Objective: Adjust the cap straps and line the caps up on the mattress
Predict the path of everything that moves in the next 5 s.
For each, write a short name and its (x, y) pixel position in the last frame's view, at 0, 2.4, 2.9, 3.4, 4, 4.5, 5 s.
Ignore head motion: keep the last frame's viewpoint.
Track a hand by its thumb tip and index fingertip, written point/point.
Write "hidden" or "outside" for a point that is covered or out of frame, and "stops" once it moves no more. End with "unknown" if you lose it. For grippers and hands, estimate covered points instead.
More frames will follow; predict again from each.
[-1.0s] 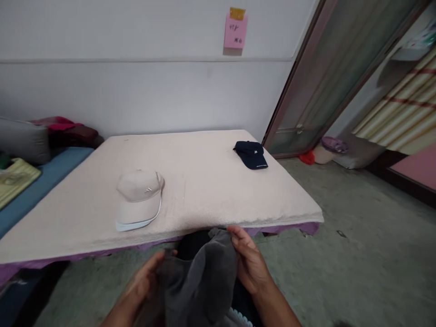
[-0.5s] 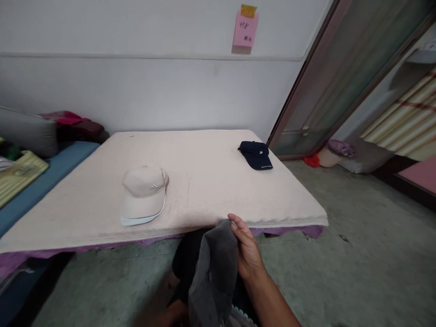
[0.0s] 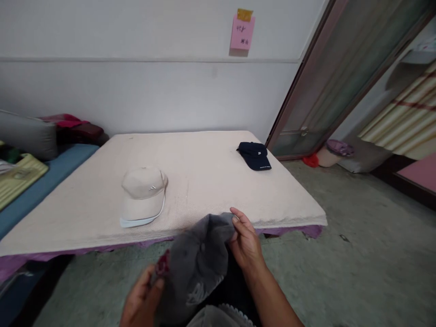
grey cap with white lettering: (194, 266) (141, 190) stops
navy baseball cap: (254, 155) (254, 155) (255, 154) (225, 177) (195, 203) (213, 260) (223, 291)
right hand: (231, 217)/(232, 209) (256, 177)/(258, 178) (265, 163)/(262, 164) (240, 197)/(241, 198) (207, 234)/(205, 235) (242, 230)/(240, 228) (227, 259)/(220, 252)

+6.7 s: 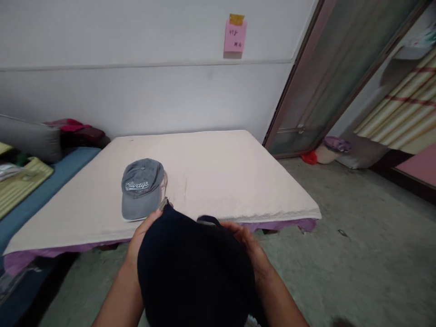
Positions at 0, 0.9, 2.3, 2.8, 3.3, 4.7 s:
navy baseball cap: (194, 272) (193, 251) hidden (138, 179) stops
left hand: (165, 214)/(168, 208) (163, 243)/(170, 237) unknown
right hand: (241, 228)/(225, 226) (223, 219)/(218, 208) (207, 210)/(205, 209) (203, 215)/(201, 214) (206, 217)/(204, 216) (205, 231)/(201, 240)

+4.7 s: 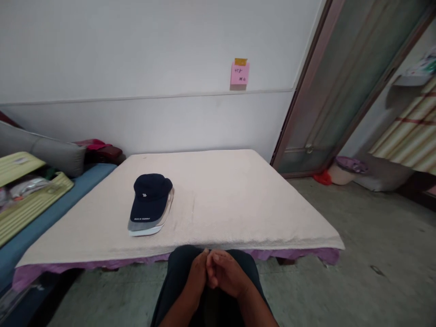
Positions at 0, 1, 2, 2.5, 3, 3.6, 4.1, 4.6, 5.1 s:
left hand: (212, 249)/(213, 266) (187, 251)/(184, 268) (188, 206)/(197, 225) (177, 185)/(196, 211) (170, 188)/(193, 219) (168, 186)/(191, 217) (184, 230)/(184, 237) (141, 232)/(143, 230) (137, 221)/(139, 220)
right hand: (215, 256)/(210, 265) (213, 253)/(212, 264) (240, 202)/(229, 217) (263, 173)/(237, 198) (280, 176)/(243, 206) (277, 172)/(242, 203) (221, 222)/(220, 221) (221, 229)/(221, 228) (221, 228)/(222, 227)

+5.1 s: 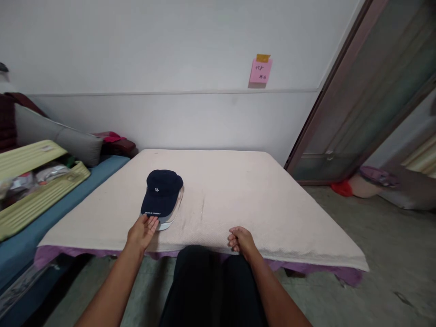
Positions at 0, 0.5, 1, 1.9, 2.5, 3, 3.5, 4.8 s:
navy baseball cap: (161, 192) (163, 188) (162, 189) (213, 188) (231, 209) (223, 214) (227, 218) (228, 223)
left hand: (147, 215)/(149, 214) (156, 206)/(155, 205) (155, 207)/(154, 205) (205, 210)/(203, 208) (231, 234)/(226, 220) (212, 201)/(216, 199) (219, 203)/(222, 205) (217, 192)/(217, 193)
right hand: (231, 231)/(231, 230) (231, 229)/(232, 230) (232, 228)/(233, 229) (234, 226)/(233, 229) (251, 194)/(242, 191) (240, 214)/(232, 208) (244, 205)/(241, 199) (249, 193)/(246, 198)

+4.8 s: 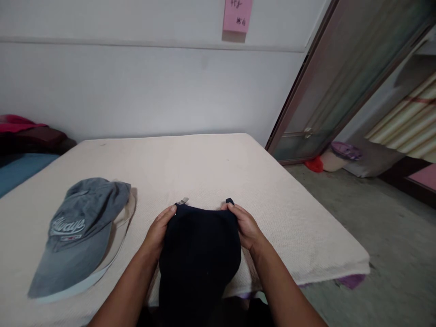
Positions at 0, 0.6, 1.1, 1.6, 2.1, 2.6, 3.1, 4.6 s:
navy baseball cap: (199, 257) (198, 258) (195, 258) (195, 269) (200, 278) (197, 275) (197, 276) (203, 279)
left hand: (177, 207)/(181, 206) (187, 216)/(187, 214) (183, 207)/(183, 209) (189, 213)/(192, 210) (197, 220)/(202, 222) (188, 213)/(190, 216) (189, 214)/(192, 211) (197, 221)/(196, 217)
right hand: (229, 202)/(224, 210) (235, 199)/(237, 196) (224, 198)/(218, 203) (203, 209)/(204, 213) (203, 211)/(204, 219) (213, 213)/(211, 216) (206, 222)/(207, 230) (207, 217)/(207, 224)

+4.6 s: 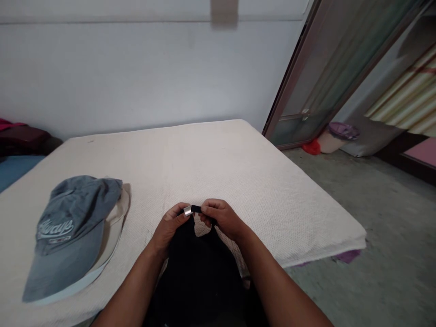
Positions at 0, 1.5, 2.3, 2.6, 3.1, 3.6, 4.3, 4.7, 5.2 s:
left hand: (192, 212)/(190, 209) (193, 219)/(193, 221) (194, 220)/(194, 219) (195, 219)/(194, 219) (196, 223)/(193, 221) (197, 224)/(194, 224) (197, 224)/(201, 217) (196, 222)/(201, 219) (196, 222)/(199, 221)
right hand: (202, 208)/(203, 215) (201, 214)/(203, 221) (199, 211)/(204, 220) (200, 210)/(204, 218) (198, 213)/(203, 220) (198, 213)/(203, 221) (199, 218)/(195, 215) (199, 213)/(195, 215) (198, 217)/(197, 213)

